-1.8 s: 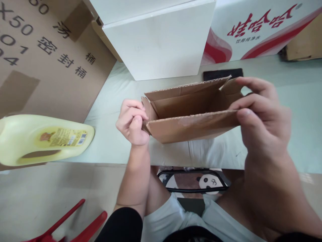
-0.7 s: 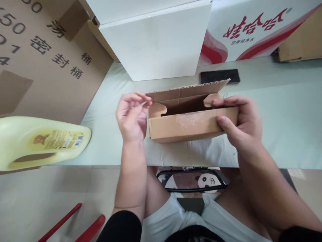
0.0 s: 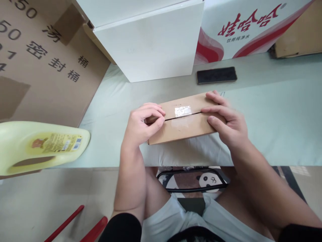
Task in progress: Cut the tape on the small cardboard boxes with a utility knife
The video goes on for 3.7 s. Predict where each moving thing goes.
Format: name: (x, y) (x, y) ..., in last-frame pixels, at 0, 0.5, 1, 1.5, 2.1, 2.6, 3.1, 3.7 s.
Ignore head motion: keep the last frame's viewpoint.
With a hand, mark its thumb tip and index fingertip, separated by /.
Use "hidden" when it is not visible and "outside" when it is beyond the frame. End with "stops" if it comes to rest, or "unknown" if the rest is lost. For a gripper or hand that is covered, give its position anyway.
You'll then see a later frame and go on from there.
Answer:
left hand: (163, 117)/(162, 123) (165, 118)/(167, 120) (171, 125)/(170, 123) (180, 137)/(177, 120) (179, 138)/(183, 120) (177, 140)/(182, 120) (177, 140)/(182, 114) (176, 139)/(181, 113)

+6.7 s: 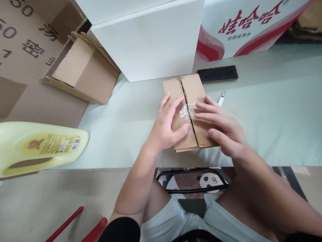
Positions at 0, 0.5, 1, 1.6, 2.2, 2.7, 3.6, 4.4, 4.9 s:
small taped cardboard box: (188, 112) (188, 112) (189, 113) (190, 112) (195, 116) stops
white utility knife: (220, 101) (220, 101) (220, 101) (219, 105) (289, 104) (237, 125) (233, 131) (227, 137) (228, 140)
left hand: (188, 125)/(185, 99) (186, 125)/(182, 100) (186, 125)/(186, 101) (187, 125)/(188, 102) (193, 126)/(198, 112) (194, 124)/(192, 104) (187, 116)/(177, 97) (187, 117)/(183, 108) (186, 116)/(183, 108)
right hand: (205, 132)/(194, 118) (208, 131)/(189, 123) (224, 116)/(210, 112) (212, 115)/(212, 111) (287, 97)/(280, 106) (211, 118)/(210, 109) (210, 124)/(203, 116) (207, 129)/(201, 125) (208, 133)/(202, 129)

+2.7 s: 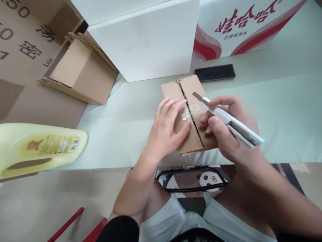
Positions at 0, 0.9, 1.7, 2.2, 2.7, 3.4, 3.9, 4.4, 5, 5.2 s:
white utility knife: (230, 122) (226, 128) (221, 134) (221, 137) (227, 135) (221, 137) (222, 136) (223, 136) (223, 135) (220, 135)
left hand: (191, 123)/(188, 103) (183, 115)/(174, 96) (183, 115)/(180, 107) (183, 115)/(180, 107) (183, 115)/(183, 112) (182, 115)/(174, 108) stops
right hand: (206, 116)/(206, 107) (205, 122)/(199, 114) (202, 127)/(197, 124) (204, 131)/(198, 127) (205, 127)/(201, 123) (200, 130)/(196, 126) (201, 129)/(197, 124) (202, 129)/(198, 126) (203, 128)/(198, 125) (202, 127)/(196, 124)

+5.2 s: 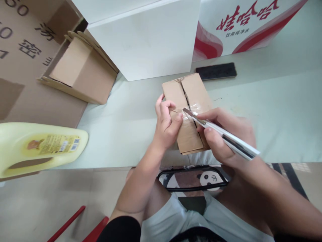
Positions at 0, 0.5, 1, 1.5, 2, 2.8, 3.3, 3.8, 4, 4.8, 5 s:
white utility knife: (222, 134) (221, 133) (222, 133) (226, 128) (226, 127) (230, 131) (230, 131) (213, 135) stops
right hand: (204, 126)/(197, 123) (203, 125)/(196, 121) (203, 126)/(196, 121) (207, 121)/(202, 114) (209, 118)/(210, 110) (208, 120)/(209, 119) (208, 120)/(209, 117) (199, 125)/(198, 122) stops

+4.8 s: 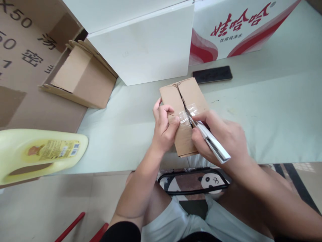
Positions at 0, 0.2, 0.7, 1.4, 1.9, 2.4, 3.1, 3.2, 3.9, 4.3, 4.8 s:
white utility knife: (208, 136) (208, 137) (212, 139) (216, 141) (214, 140) (220, 142) (223, 144) (224, 144) (228, 147) (236, 153) (252, 155)
right hand: (196, 128)/(194, 123) (197, 128)/(194, 123) (198, 130)/(196, 125) (198, 131)/(198, 129) (199, 130)/(197, 127) (200, 134)/(201, 130) (201, 134)/(200, 133) (202, 133)/(201, 133) (204, 137)/(202, 138) (208, 139)/(207, 142) (216, 142)/(217, 145)

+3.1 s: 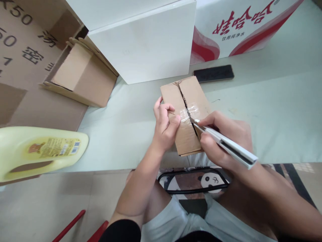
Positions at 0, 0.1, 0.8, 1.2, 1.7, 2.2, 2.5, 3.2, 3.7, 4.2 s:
small taped cardboard box: (189, 116) (189, 116) (189, 116) (189, 115) (189, 115) (191, 115) (189, 115) (168, 115) (165, 111) (171, 104)
white utility knife: (224, 143) (225, 143) (229, 146) (237, 152) (253, 155) (279, 107) (222, 109) (209, 118) stops
left hand: (180, 116)/(174, 111) (180, 116)/(174, 111) (180, 117)/(174, 111) (178, 117)/(174, 111) (177, 116)/(173, 111) (178, 116)/(172, 111) (175, 115)/(170, 110) (150, 108)/(152, 111) (136, 112)/(128, 107) (130, 108)/(132, 110)
right hand: (202, 132)/(201, 132) (203, 132)/(202, 132) (205, 136)/(203, 137) (209, 138)/(208, 140) (218, 141)/(218, 144) (256, 104)/(262, 96) (215, 109)/(214, 101) (212, 116)/(203, 110) (207, 116)/(199, 114) (206, 115)/(199, 112)

